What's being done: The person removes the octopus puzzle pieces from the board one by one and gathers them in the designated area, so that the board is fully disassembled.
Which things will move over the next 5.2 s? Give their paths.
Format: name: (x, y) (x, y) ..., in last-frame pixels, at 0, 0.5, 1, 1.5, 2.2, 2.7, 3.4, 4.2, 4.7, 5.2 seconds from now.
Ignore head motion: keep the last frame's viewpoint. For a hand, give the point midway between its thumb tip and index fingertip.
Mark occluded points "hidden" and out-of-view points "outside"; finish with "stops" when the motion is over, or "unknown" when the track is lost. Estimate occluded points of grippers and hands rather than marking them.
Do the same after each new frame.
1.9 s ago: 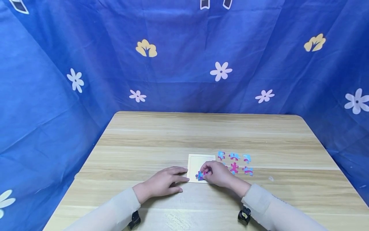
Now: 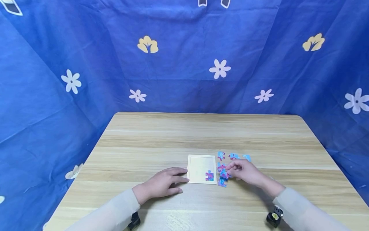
blue and purple edge puzzle piece: (224, 175) (232, 182) stops
right hand: (218, 173) (225, 179) (222, 177) (223, 177) (220, 173) (208, 169) (198, 172) (198, 171) (197, 170) (203, 166)

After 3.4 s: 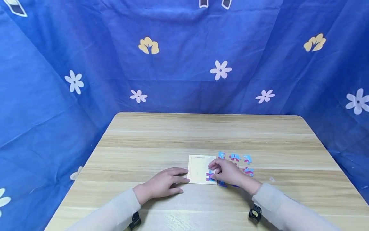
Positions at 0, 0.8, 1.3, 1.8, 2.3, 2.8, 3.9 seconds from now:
pink and blue corner puzzle piece: (210, 176) (210, 175) (209, 175) (215, 173) (228, 175) (239, 178) (249, 184)
right hand: (200, 173) (200, 172) (199, 171) (205, 168) (218, 170) (228, 173) (239, 180)

